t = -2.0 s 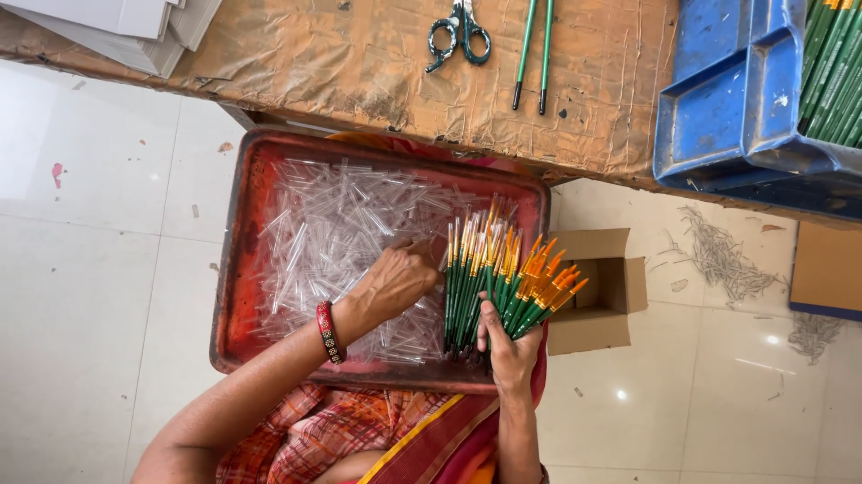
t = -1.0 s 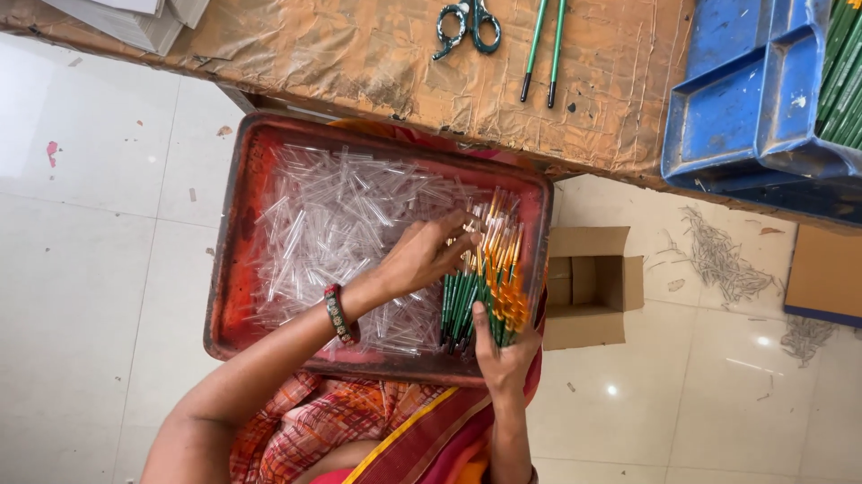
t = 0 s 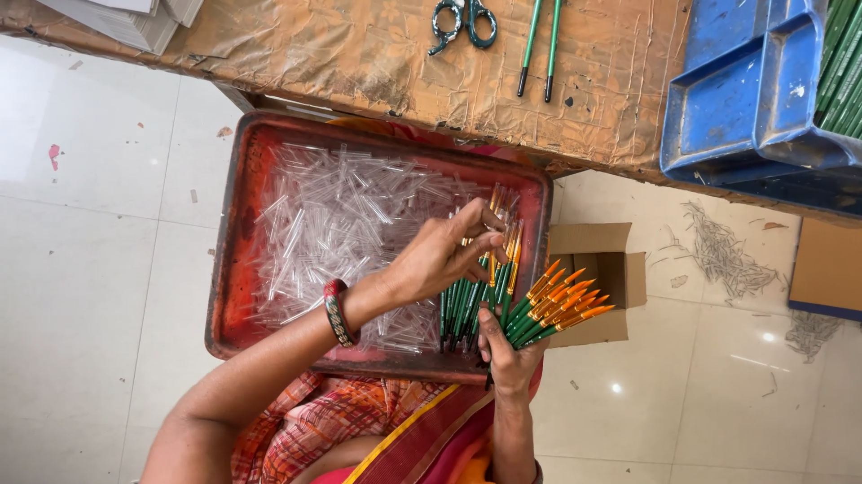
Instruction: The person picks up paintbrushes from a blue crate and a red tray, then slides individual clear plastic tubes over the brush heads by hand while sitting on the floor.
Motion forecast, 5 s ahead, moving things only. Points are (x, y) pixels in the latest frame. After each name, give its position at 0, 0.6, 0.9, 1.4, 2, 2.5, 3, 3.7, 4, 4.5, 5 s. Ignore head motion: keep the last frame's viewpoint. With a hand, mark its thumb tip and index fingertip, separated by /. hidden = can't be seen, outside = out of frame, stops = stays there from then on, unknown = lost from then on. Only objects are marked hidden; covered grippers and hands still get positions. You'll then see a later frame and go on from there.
bunch of green paintbrushes with orange bristles: (544, 315) (515, 280) (539, 285) (543, 289) (546, 315) (548, 296) (544, 324) (539, 300) (543, 317) (510, 293) (530, 275)
clear plastic tube: hidden hidden hidden (467, 257) (494, 253) hidden hidden hidden hidden hidden hidden
clear plastic tube: hidden hidden hidden hidden hidden (479, 247) (484, 228) (491, 243) (483, 233) hidden hidden
left hand: (492, 225)/(489, 221) (419, 258)/(419, 262) (433, 267)/(432, 274) (457, 271)/(465, 264) (488, 258)/(498, 249) (478, 255)/(472, 242) (473, 214)/(488, 218) (484, 249)/(486, 244) (474, 217)/(492, 224) (449, 255)/(439, 245) (414, 247)/(419, 249)
right hand: (484, 312)/(486, 310) (494, 283)/(506, 273) (504, 286)/(496, 280) (500, 295)/(494, 286) (493, 310)/(490, 304) (511, 298)/(504, 292) (493, 324)/(495, 316) (499, 305)/(496, 293) (493, 322)/(495, 313) (498, 295)/(507, 304) (496, 285)/(489, 279)

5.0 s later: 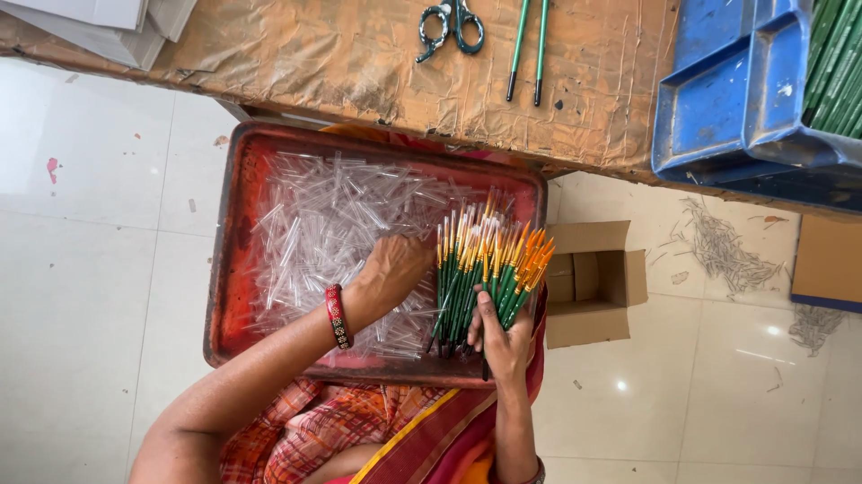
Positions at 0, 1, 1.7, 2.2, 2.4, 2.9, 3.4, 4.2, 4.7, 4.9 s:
bunch of green paintbrushes with orange bristles: (516, 285) (464, 232) (475, 248) (527, 276) (519, 303) (517, 314) (518, 296) (507, 296) (521, 332) (519, 334)
clear plastic tube: hidden hidden hidden (442, 232) (453, 206) (467, 242) hidden hidden hidden hidden
clear plastic tube: hidden hidden hidden hidden hidden hidden hidden (448, 244) (461, 217) (457, 217)
left hand: (404, 260)/(409, 262) (411, 254)/(399, 253) (413, 256)/(401, 243) (438, 248)/(445, 237) (443, 208)/(461, 206) (470, 248)/(467, 243) (460, 246)/(465, 238) (456, 261)/(451, 245) (458, 224)/(476, 228) (460, 234)/(472, 242)
right hand: (483, 295)/(476, 289) (443, 239)/(444, 235) (451, 260)/(447, 253) (489, 276)/(484, 264) (470, 301)/(469, 293) (463, 307)/(465, 300) (482, 303)/(474, 293) (484, 297)/(485, 289) (470, 334)/(471, 326) (469, 334)/(470, 324)

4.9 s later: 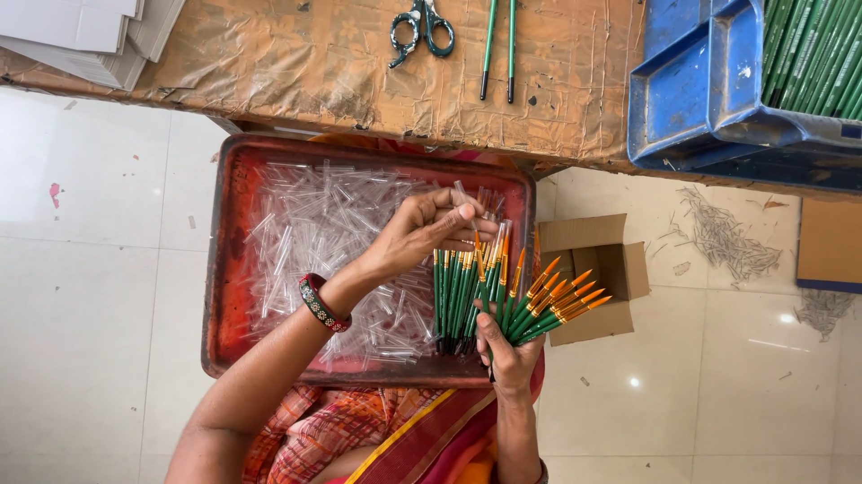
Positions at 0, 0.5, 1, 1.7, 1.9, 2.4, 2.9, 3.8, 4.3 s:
bunch of green paintbrushes with orange bristles: (533, 311) (501, 277) (495, 268) (537, 291) (536, 310) (524, 305) (532, 289) (529, 281) (528, 320)
clear plastic tube: hidden hidden hidden (465, 250) (463, 223) (475, 242) hidden hidden hidden
clear plastic tube: hidden hidden hidden hidden hidden hidden (481, 220) (473, 235) (471, 222)
left hand: (468, 218)/(481, 225) (437, 260)/(422, 239) (416, 260)/(418, 266) (460, 258)/(464, 254) (455, 215)/(467, 219) (474, 231)/(468, 230) (475, 226)/(483, 224) (473, 245)/(461, 227) (468, 201)/(473, 212)
right hand: (485, 314)/(485, 305) (491, 280)/(503, 269) (490, 275)/(503, 263) (498, 296)/(488, 287) (488, 314)/(484, 307) (481, 305)/(481, 296) (496, 296)/(485, 290) (504, 287)/(496, 275) (487, 330)/(485, 319)

